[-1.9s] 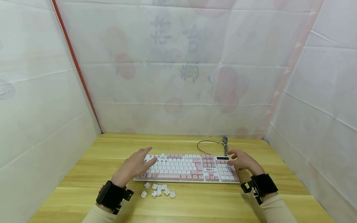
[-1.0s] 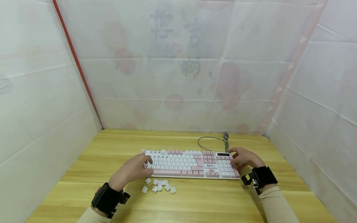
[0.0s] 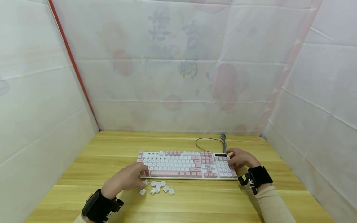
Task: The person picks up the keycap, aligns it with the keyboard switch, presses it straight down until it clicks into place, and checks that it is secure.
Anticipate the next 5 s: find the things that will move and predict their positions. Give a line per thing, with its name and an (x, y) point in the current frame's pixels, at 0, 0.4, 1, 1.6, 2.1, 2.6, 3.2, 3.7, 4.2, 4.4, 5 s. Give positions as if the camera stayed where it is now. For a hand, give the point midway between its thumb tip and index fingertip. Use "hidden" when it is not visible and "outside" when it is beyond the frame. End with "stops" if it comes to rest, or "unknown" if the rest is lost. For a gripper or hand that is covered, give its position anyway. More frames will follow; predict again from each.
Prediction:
white keycap: (143, 192) (143, 192) (143, 192) (143, 191) (145, 190) (144, 191) (144, 186) (144, 181) (144, 181) (145, 179) (140, 165)
left hand: (148, 185) (147, 186) (146, 191) (144, 195) (145, 195) (145, 196) (148, 193) (150, 187) (148, 187) (148, 184) (149, 172)

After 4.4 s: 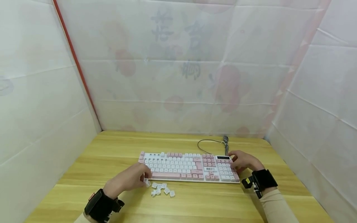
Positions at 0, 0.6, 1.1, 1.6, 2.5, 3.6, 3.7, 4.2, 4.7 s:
white keycap: (146, 180) (141, 167) (146, 158) (146, 157) (147, 156) (156, 153) (157, 152) (158, 150) (159, 149)
left hand: (149, 185) (150, 173) (154, 164) (153, 162) (153, 161) (159, 156) (159, 156) (162, 153) (162, 152)

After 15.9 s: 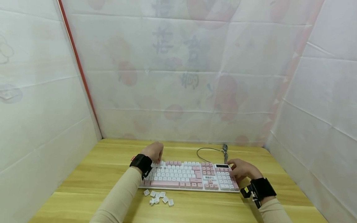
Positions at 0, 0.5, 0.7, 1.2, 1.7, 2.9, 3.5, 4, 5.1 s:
left hand: (160, 165) (160, 165) (160, 165) (158, 163) (158, 170) (149, 190) (148, 193) stops

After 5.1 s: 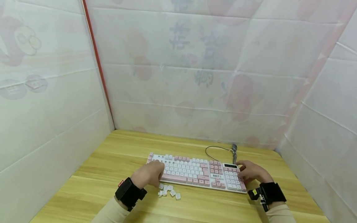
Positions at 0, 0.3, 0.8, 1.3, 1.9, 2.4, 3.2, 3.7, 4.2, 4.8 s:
white keycap: hidden (159, 181) (160, 175) (161, 172) (158, 170) (154, 170) (151, 165) (149, 161) (154, 157) (157, 154)
left hand: (159, 187) (159, 186) (161, 178) (163, 175) (162, 176) (157, 174) (152, 169) (151, 165) (157, 161) (159, 157)

